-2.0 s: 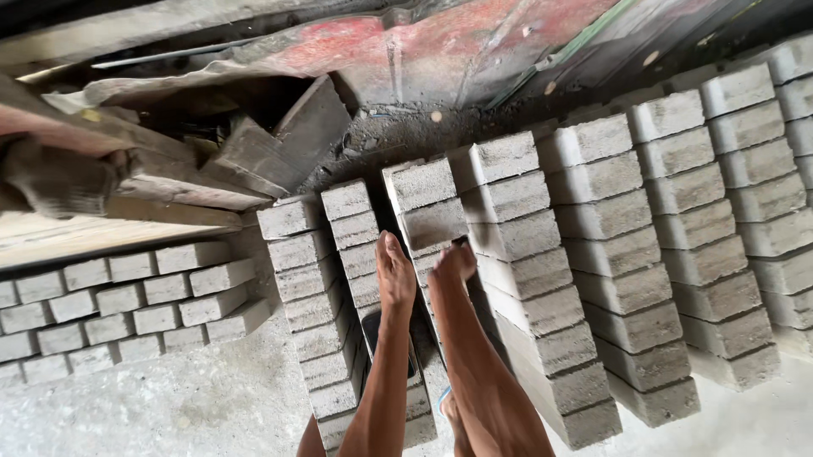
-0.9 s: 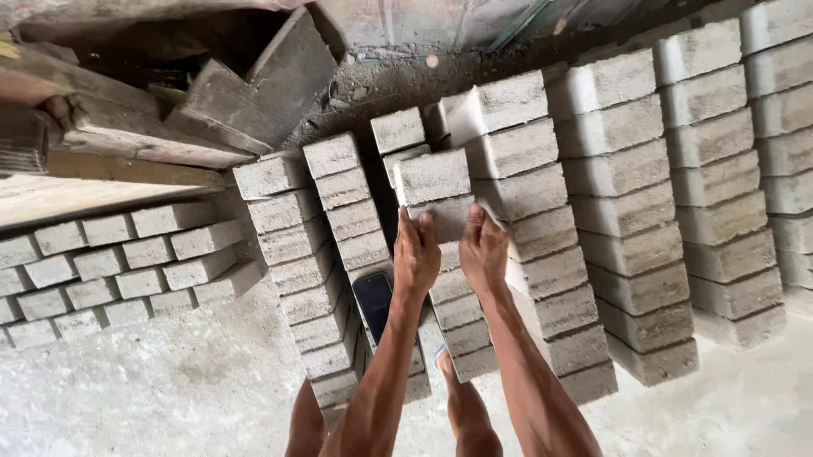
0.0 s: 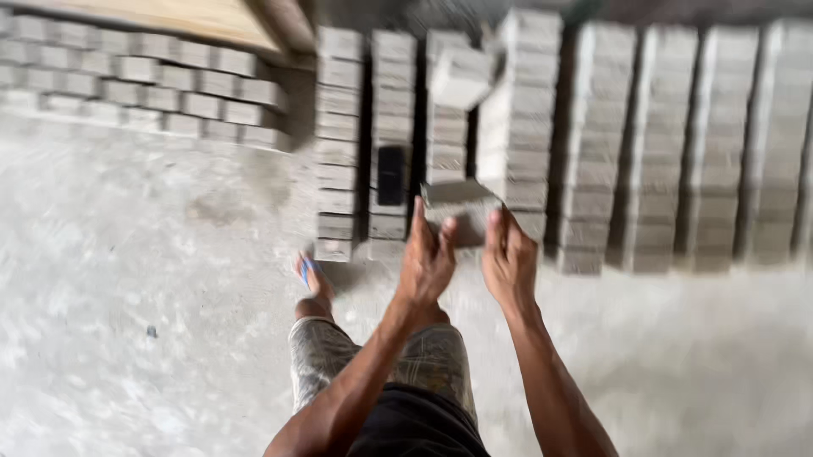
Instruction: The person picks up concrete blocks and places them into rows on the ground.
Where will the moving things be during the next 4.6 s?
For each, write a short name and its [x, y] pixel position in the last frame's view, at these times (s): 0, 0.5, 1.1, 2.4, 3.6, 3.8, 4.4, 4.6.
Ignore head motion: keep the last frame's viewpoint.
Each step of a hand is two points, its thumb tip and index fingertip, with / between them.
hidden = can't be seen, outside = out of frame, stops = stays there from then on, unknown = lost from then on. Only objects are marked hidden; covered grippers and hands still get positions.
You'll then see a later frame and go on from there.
gray concrete block: [460, 213] [77, 401] outside outside outside stops
left hand: [451, 222]/[418, 197] [15, 454]/[43, 402] outside outside outside outside outside outside
right hand: [495, 212]/[490, 208] [95, 372]/[148, 366] outside outside outside outside outside outside

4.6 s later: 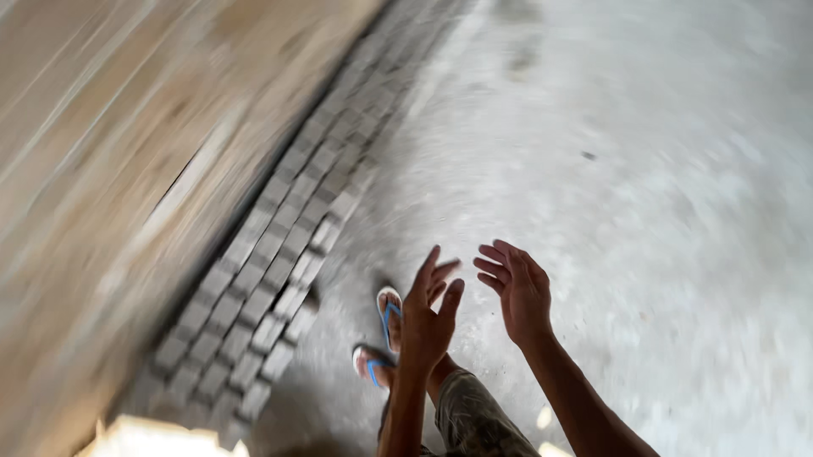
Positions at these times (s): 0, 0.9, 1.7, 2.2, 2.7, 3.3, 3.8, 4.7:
left hand: [455, 282]/[439, 250] outside/[802, 83] outside outside outside outside outside outside
right hand: [511, 252]/[494, 243] [812, 149]/[799, 144] outside outside outside outside outside outside

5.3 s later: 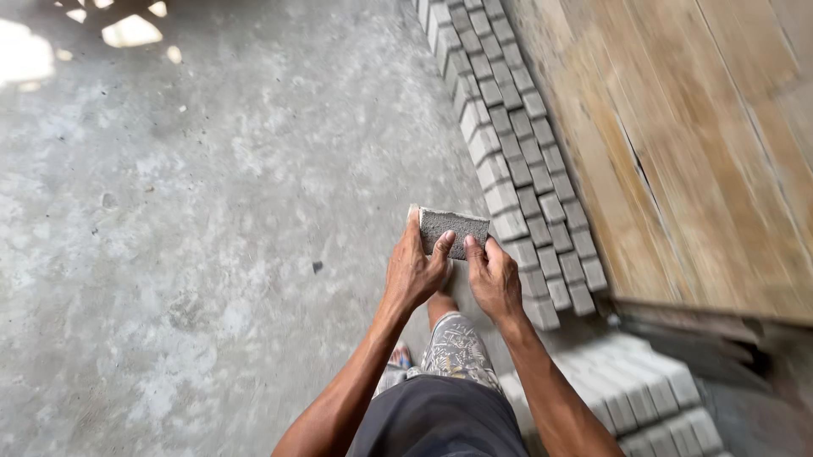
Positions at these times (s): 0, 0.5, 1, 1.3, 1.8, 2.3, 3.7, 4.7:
gray concrete block: [452, 234] outside outside outside outside outside outside hidden
left hand: [453, 232]/[418, 211] outside outside outside outside outside outside [415, 162]/[418, 183]
right hand: [470, 237]/[477, 264] outside/[415, 19] outside outside outside outside outside [356, 198]/[367, 206]

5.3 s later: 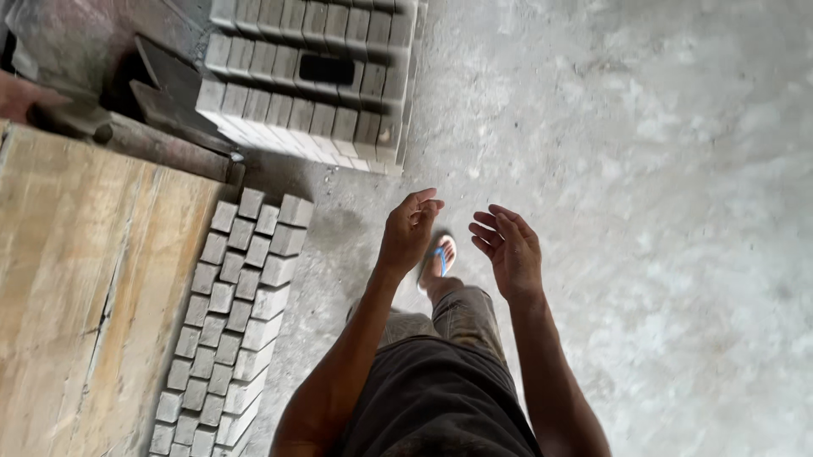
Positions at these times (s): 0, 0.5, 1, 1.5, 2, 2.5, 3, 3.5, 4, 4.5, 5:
gray concrete block: hidden outside outside outside outside outside [461, 116] [413, 354] outside outside outside
left hand: [433, 206]/[436, 191] [443, 3]/[442, 5] outside outside outside outside [461, 143]/[457, 159] [427, 393]/[424, 384] outside outside outside
right hand: [501, 215]/[493, 207] outside outside outside outside outside [429, 90]/[426, 109] [379, 360]/[379, 360] outside outside outside

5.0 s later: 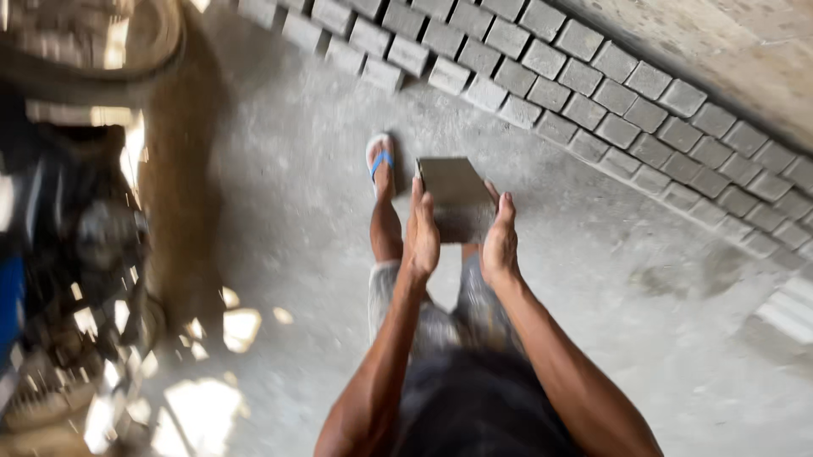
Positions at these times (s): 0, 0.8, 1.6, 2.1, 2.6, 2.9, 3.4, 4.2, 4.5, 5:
gray concrete block: [455, 201] [423, 100] [421, 98] [424, 121] [429, 96] stops
left hand: [426, 194]/[414, 176] [409, 94]/[411, 94] [397, 100]/[403, 99] [402, 155]/[398, 148] [408, 140]/[413, 134] [535, 215]/[551, 177] outside outside outside outside
right hand: [502, 196]/[481, 178] [447, 110]/[442, 105] [435, 110]/[432, 111] [440, 123]/[435, 123] [465, 142]/[457, 140] [605, 282]/[591, 277] outside outside outside outside

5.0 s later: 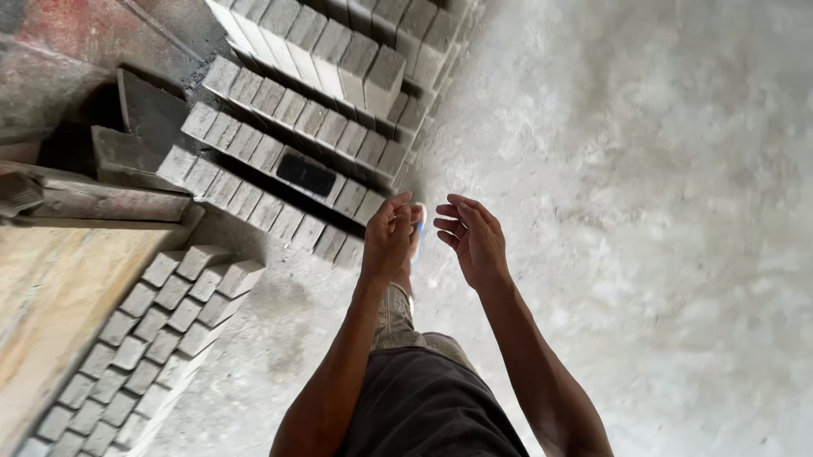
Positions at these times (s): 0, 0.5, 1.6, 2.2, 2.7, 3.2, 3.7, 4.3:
gray concrete block: [384, 79] [384, 79] [399, 88] [348, 309] outside outside outside outside
left hand: [404, 205]/[410, 192] [361, 77]/[370, 78] [373, 110]/[375, 116] [332, 354]/[360, 345] outside outside outside outside
right hand: [460, 202]/[449, 195] [427, 42]/[419, 47] [374, 52]/[380, 71] [315, 299]/[326, 302] outside outside outside outside

